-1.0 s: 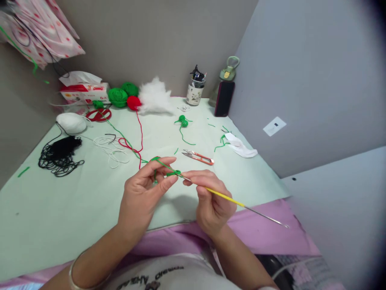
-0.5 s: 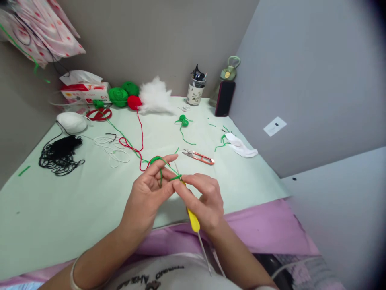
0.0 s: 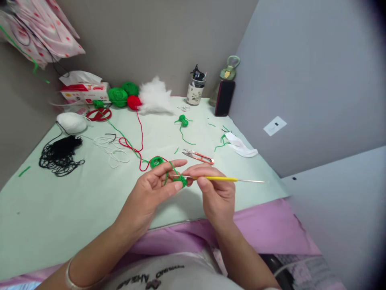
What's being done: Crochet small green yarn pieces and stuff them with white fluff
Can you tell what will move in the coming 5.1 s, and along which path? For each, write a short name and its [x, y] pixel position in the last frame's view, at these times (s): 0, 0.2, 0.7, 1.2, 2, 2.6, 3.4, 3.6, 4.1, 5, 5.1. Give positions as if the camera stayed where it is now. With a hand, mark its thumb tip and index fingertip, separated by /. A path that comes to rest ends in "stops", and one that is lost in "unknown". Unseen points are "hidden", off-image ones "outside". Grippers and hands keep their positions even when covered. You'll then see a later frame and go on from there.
yellow-handled crochet hook: [218, 179] [217, 179] [217, 174] [220, 169] [216, 182] [215, 172] [210, 196] [216, 174] [225, 179] [206, 210] [194, 213]
small green crochet piece: [180, 181] [179, 180] [177, 179] [176, 178] [179, 177] [180, 177] [179, 178] [180, 179] [173, 172] [175, 177] [178, 177]
left hand: [185, 180]/[184, 161] [186, 178]/[184, 162] [184, 175]/[183, 159] [181, 177]/[182, 164] [184, 174]/[181, 159] [183, 173]/[186, 162] [182, 173]/[185, 163] [183, 176]/[184, 160] [181, 171]/[181, 160] [184, 178]/[179, 158] [184, 175]/[183, 160]
right hand: [198, 176]/[191, 175] [192, 176]/[184, 173] [199, 173]/[189, 174] [207, 169]/[195, 172] [190, 178]/[180, 173] [198, 170]/[189, 169] [192, 183]/[181, 177] [199, 172]/[189, 173] [203, 173]/[194, 170] [186, 189]/[175, 182] [184, 187]/[172, 181]

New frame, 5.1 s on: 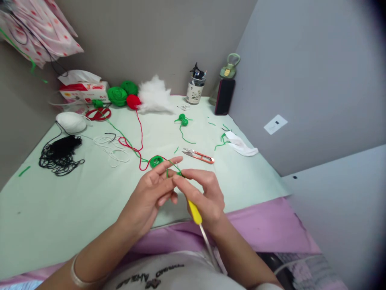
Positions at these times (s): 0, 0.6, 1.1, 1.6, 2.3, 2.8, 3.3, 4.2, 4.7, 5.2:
yellow-handled crochet hook: [195, 212] [191, 211] [216, 173] [220, 178] [212, 191] [213, 171] [221, 169] [223, 199] [224, 176] [203, 207]
left hand: [184, 174]/[184, 159] [184, 170]/[183, 158] [184, 174]/[188, 162] [182, 178]/[181, 164] [186, 174]/[183, 157] [184, 174]/[186, 161] [180, 176]/[182, 163] [180, 180]/[181, 172] [180, 171]/[182, 157] [183, 172]/[187, 163]
right hand: [185, 187]/[172, 180] [183, 186]/[171, 179] [197, 170]/[189, 169] [201, 176]/[189, 174] [189, 180]/[178, 175] [196, 169]/[188, 168] [206, 169]/[194, 171] [199, 188]/[185, 178] [207, 173]/[195, 173] [187, 184]/[176, 179]

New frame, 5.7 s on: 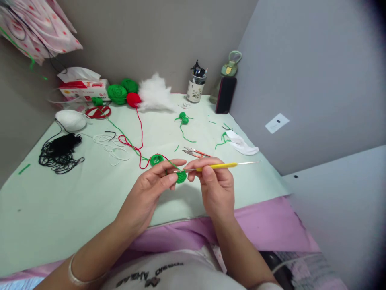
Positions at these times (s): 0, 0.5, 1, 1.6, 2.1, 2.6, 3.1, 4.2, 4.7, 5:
yellow-handled crochet hook: [218, 167] [218, 185] [214, 172] [219, 171] [218, 163] [212, 194] [200, 201] [223, 181] [212, 201] [223, 182]
small green crochet piece: [180, 176] [173, 174] [180, 176] [179, 174] [177, 176] [178, 175] [177, 172] [173, 174] stops
left hand: [182, 171]/[185, 162] [179, 174]/[178, 160] [183, 172]/[184, 159] [183, 172]/[182, 157] [180, 173]/[182, 159] [180, 169]/[183, 159] [184, 170]/[181, 153] [178, 175]/[179, 162] [180, 177]/[180, 160] [178, 168]/[181, 157]
right hand: [204, 166]/[194, 166] [193, 180]/[181, 177] [196, 170]/[187, 169] [201, 169]/[190, 169] [206, 162]/[195, 168] [192, 182]/[181, 175] [184, 181]/[176, 174] [198, 178]/[187, 175] [189, 187]/[178, 180] [200, 176]/[188, 171]

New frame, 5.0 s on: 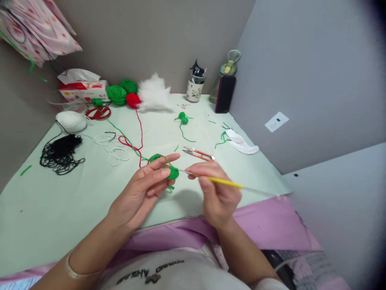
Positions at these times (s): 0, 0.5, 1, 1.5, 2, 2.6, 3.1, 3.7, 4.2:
yellow-handled crochet hook: [222, 181] [193, 207] [216, 164] [220, 182] [213, 172] [215, 168] [218, 162] [201, 212] [218, 173]
small green crochet piece: [173, 173] [176, 174] [180, 175] [174, 175] [180, 179] [178, 177] [176, 176] [174, 175] [178, 175]
left hand: [177, 168]/[180, 157] [183, 171]/[182, 155] [182, 173]/[185, 161] [179, 177]/[182, 163] [183, 174]/[183, 158] [181, 172]/[182, 158] [180, 175]/[181, 160] [182, 174]/[178, 154] [184, 173]/[183, 158]
right hand: [199, 176]/[187, 171] [183, 182]/[173, 176] [200, 165]/[190, 166] [194, 179]/[181, 175] [196, 170]/[186, 171] [201, 168]/[191, 168] [207, 160]/[196, 167] [183, 185]/[173, 181] [197, 171]/[186, 168]

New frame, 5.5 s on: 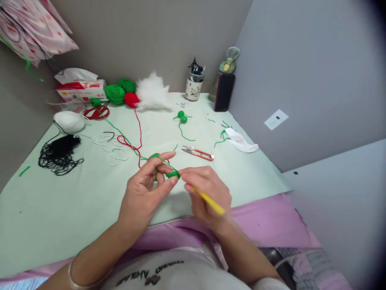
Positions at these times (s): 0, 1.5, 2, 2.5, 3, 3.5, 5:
yellow-handled crochet hook: [209, 201] [217, 166] [222, 169] [214, 187] [214, 161] [191, 207] [221, 169]
right hand: [186, 185]/[175, 178] [203, 165]/[191, 169] [204, 167]/[193, 167] [192, 176]/[183, 169] [204, 159]/[192, 164] [181, 183]/[169, 179] [205, 167]/[192, 167]

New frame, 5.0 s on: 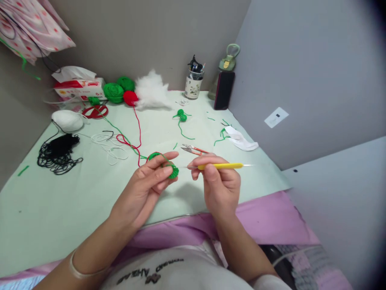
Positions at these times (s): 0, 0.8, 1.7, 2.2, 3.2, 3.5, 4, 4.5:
yellow-handled crochet hook: [221, 167] [221, 175] [201, 195] [213, 160] [211, 170] [201, 197] [211, 160] [211, 156]
left hand: [179, 166]/[178, 155] [177, 172]/[177, 160] [180, 167]/[183, 156] [180, 169]/[182, 157] [183, 171]/[181, 154] [181, 167]/[183, 156] [182, 175]/[181, 157] [177, 171]/[178, 157]
right hand: [205, 165]/[191, 165] [201, 172]/[186, 169] [184, 175]/[174, 168] [200, 159]/[189, 163] [193, 168]/[182, 167] [185, 177]/[175, 170] [199, 159]/[189, 162] [204, 154]/[194, 164]

